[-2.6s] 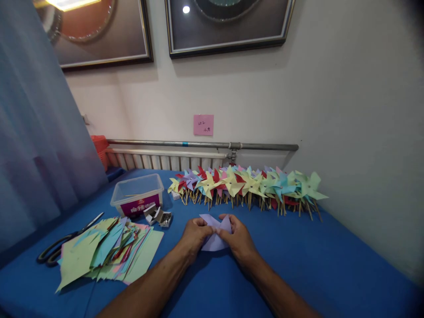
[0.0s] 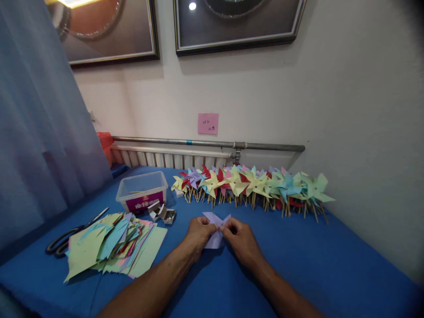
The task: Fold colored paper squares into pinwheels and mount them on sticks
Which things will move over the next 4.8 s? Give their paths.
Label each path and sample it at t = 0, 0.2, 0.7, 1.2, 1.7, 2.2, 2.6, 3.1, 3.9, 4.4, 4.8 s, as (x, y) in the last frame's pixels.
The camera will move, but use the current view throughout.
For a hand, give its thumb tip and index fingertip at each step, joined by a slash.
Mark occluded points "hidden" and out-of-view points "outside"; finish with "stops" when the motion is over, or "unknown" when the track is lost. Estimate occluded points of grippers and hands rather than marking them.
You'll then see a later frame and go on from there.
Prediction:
lavender paper pinwheel: (217, 228) (217, 228) (217, 228) (216, 228) (216, 227) (216, 226) (217, 226) (218, 228) (220, 230) (211, 222) (211, 218)
left hand: (220, 225)/(212, 227) (221, 226)/(212, 228) (219, 227)/(214, 228) (218, 226)/(211, 228) (217, 223)/(214, 224) (217, 224)/(213, 223) (218, 223)/(213, 225) (220, 224)/(213, 226) (223, 229)/(223, 226) (212, 217)/(211, 217) (215, 219)/(213, 220)
right hand: (221, 225)/(226, 233) (222, 225)/(227, 233) (220, 226)/(222, 232) (220, 226)/(223, 233) (220, 222)/(221, 216) (220, 224)/(221, 222) (218, 223)/(223, 226) (218, 223)/(222, 224) (219, 224)/(222, 220) (222, 235)/(214, 222) (217, 229)/(214, 230)

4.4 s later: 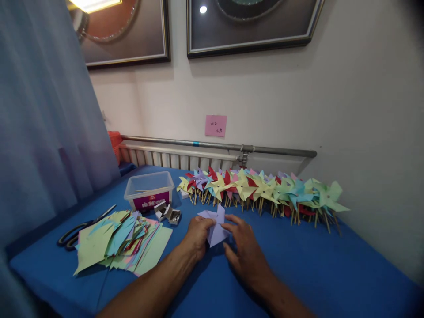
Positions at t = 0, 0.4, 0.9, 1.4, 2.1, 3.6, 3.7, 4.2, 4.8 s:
lavender paper pinwheel: (217, 225) (217, 222) (220, 223) (220, 224) (224, 228) (227, 231) stops
left hand: (219, 221)/(217, 220) (222, 223)/(219, 224) (223, 225)/(223, 222) (224, 227)/(225, 223) (228, 229)/(229, 229) (227, 233)/(222, 234) stops
right hand: (229, 240)/(220, 225) (224, 233)/(220, 234) (226, 227)/(228, 238) (226, 228)/(229, 238) (227, 224)/(224, 225) (226, 227)/(225, 227) stops

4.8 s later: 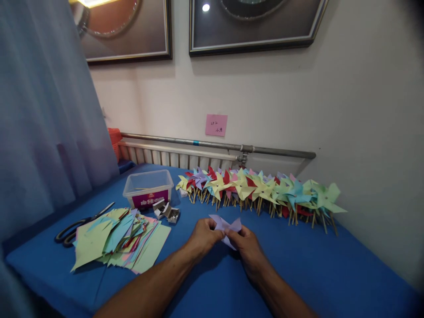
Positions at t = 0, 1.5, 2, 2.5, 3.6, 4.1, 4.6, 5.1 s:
left hand: (225, 232)/(221, 232) (181, 208)/(180, 211) (171, 211)/(170, 212) (173, 214)/(171, 215) (195, 232)/(197, 235) (198, 233)/(202, 237) stops

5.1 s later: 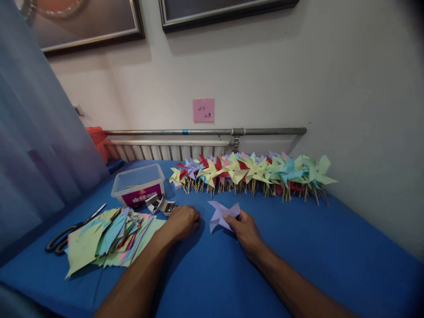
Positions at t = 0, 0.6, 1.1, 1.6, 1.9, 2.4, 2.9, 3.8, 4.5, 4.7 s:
small metal thumbtack: (200, 219) (202, 217) (215, 214) (216, 215) (216, 214) (215, 215) (215, 216) (214, 217) stops
left hand: (196, 222)/(198, 224) (198, 221)/(201, 223) (214, 214)/(216, 215) (215, 216)/(217, 218) (215, 215)/(216, 218) (215, 216)/(214, 217) stops
right hand: (224, 213)/(224, 216) (224, 211)/(225, 213) (221, 210)/(222, 211) (219, 212)/(219, 213) (218, 212)/(219, 214) (216, 213)/(216, 214) stops

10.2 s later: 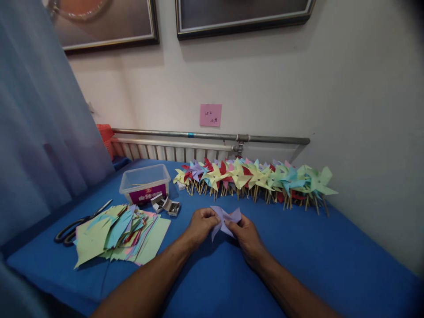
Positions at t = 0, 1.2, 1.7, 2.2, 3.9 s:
left hand: (222, 218)/(217, 222) (223, 222)/(219, 222) (224, 221)/(218, 223) (222, 221)/(217, 224) (155, 169)/(151, 174)

